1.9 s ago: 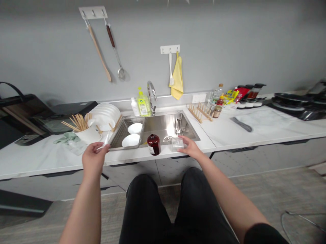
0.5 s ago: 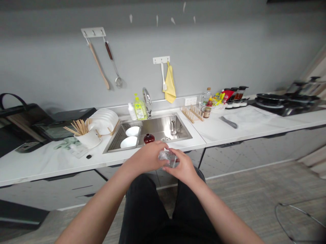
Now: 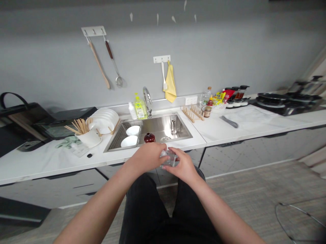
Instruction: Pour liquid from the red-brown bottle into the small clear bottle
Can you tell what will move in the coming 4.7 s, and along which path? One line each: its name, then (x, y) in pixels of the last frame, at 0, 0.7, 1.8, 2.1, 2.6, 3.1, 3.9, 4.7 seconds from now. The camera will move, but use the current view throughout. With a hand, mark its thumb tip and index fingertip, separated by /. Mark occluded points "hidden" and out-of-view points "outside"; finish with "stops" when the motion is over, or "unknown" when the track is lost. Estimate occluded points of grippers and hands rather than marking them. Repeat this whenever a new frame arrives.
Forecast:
small clear square bottle: (170, 159) (169, 159) (170, 160) (171, 161) (173, 166) (195, 130) (199, 122) (199, 123)
white pump cap: (164, 154) (163, 155) (162, 156) (163, 156) (169, 159) (195, 127) (200, 119) (200, 118)
left hand: (165, 157)/(167, 152) (163, 160)/(170, 150) (163, 159)/(160, 161) (166, 160)/(162, 161) (173, 163)/(169, 163) (131, 141)/(130, 140) (136, 141)/(133, 139) (102, 145)/(99, 144)
right hand: (164, 167)/(167, 149) (164, 168)/(166, 150) (164, 168)/(166, 151) (165, 169)/(167, 152) (173, 175)/(170, 156) (191, 131)/(198, 127) (194, 123)/(204, 119) (175, 137)/(175, 138)

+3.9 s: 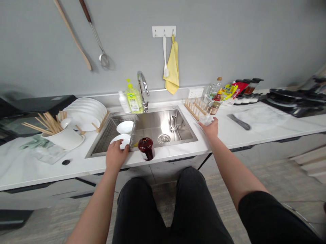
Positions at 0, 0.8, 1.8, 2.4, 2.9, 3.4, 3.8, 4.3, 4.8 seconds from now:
small clear square bottle: (52, 155) (52, 155) hidden (127, 188) (170, 212) (167, 203) (172, 194) stops
white pump cap: (43, 150) (43, 150) hidden (117, 181) (161, 211) (157, 204) (165, 202) (161, 196) (163, 196)
left hand: (128, 145)/(124, 141) (79, 152)/(74, 152) unknown
right hand: (200, 123)/(213, 119) (178, 141)/(178, 142) (179, 142)/(178, 143) (162, 179)/(160, 164) (168, 239)/(164, 194) (162, 225)/(162, 194) (168, 215)/(167, 189) (167, 216)/(166, 188) (169, 213)/(169, 186)

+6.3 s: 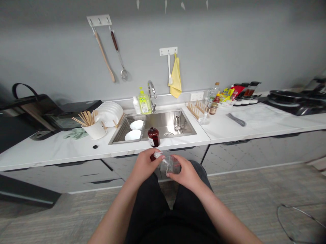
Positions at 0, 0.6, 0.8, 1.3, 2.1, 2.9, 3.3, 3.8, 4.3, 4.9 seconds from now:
red-brown bottle: (154, 137) (154, 137) (154, 137) (154, 137) (154, 137) (154, 137) (154, 137) (152, 135) (153, 116) (155, 118)
small clear square bottle: (170, 165) (170, 166) (171, 164) (169, 165) (170, 157) (173, 156) (176, 155) (178, 144) (169, 117) (165, 121)
white pump cap: (158, 155) (157, 157) (157, 159) (154, 158) (102, 150) (99, 148) (104, 145) stops
left hand: (163, 156)/(161, 155) (163, 158)/(162, 156) (161, 160)/(162, 157) (158, 158)/(158, 155) (107, 146)/(102, 149) (103, 144)/(99, 145) (147, 142)/(137, 131) (158, 138)/(150, 131) (158, 120)/(152, 112) (157, 122)/(155, 115)
right hand: (169, 174)/(169, 156) (169, 173)/(170, 155) (170, 172)/(171, 155) (168, 172)/(169, 155) (169, 162)/(172, 150) (172, 161)/(175, 149) (174, 160)/(178, 147) (175, 149)/(179, 138) (167, 122)/(169, 116) (165, 125)/(165, 120)

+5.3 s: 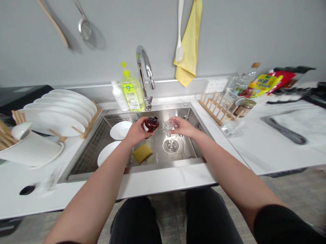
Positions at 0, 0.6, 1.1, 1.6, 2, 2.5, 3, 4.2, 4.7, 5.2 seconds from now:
left hand: (154, 134)/(150, 120) (153, 135)/(153, 118) (150, 132)/(153, 117) (147, 130)/(152, 117) (146, 130)/(153, 117) (145, 129)/(153, 116) stops
right hand: (169, 133)/(169, 122) (167, 135)/(166, 122) (165, 135)/(165, 123) stops

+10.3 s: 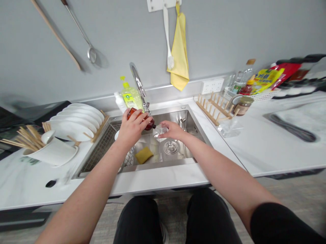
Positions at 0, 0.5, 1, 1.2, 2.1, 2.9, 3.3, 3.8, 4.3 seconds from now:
red-brown bottle: (144, 119) (143, 117) (143, 116) (144, 115) (144, 115) (140, 120) (141, 123) (137, 127) (131, 136)
small clear square bottle: (160, 131) (159, 131) (159, 130) (159, 130) (159, 130) (158, 130) (159, 130) (161, 129) (167, 130)
left hand: (141, 125)/(153, 119) (140, 124)/(155, 117) (141, 122)/(156, 117) (141, 121)/(156, 117) (142, 121)/(156, 116) (137, 127)/(150, 115) (143, 130)/(139, 116) (143, 132)/(134, 122) (138, 139)/(130, 130)
right hand: (158, 137)/(158, 127) (156, 137)/(158, 126) (156, 137)/(158, 124) (156, 136)/(158, 124) (157, 137)/(158, 123) (156, 138)/(157, 125) (158, 138)/(159, 125) (160, 136)/(161, 123) (164, 138)/(168, 123)

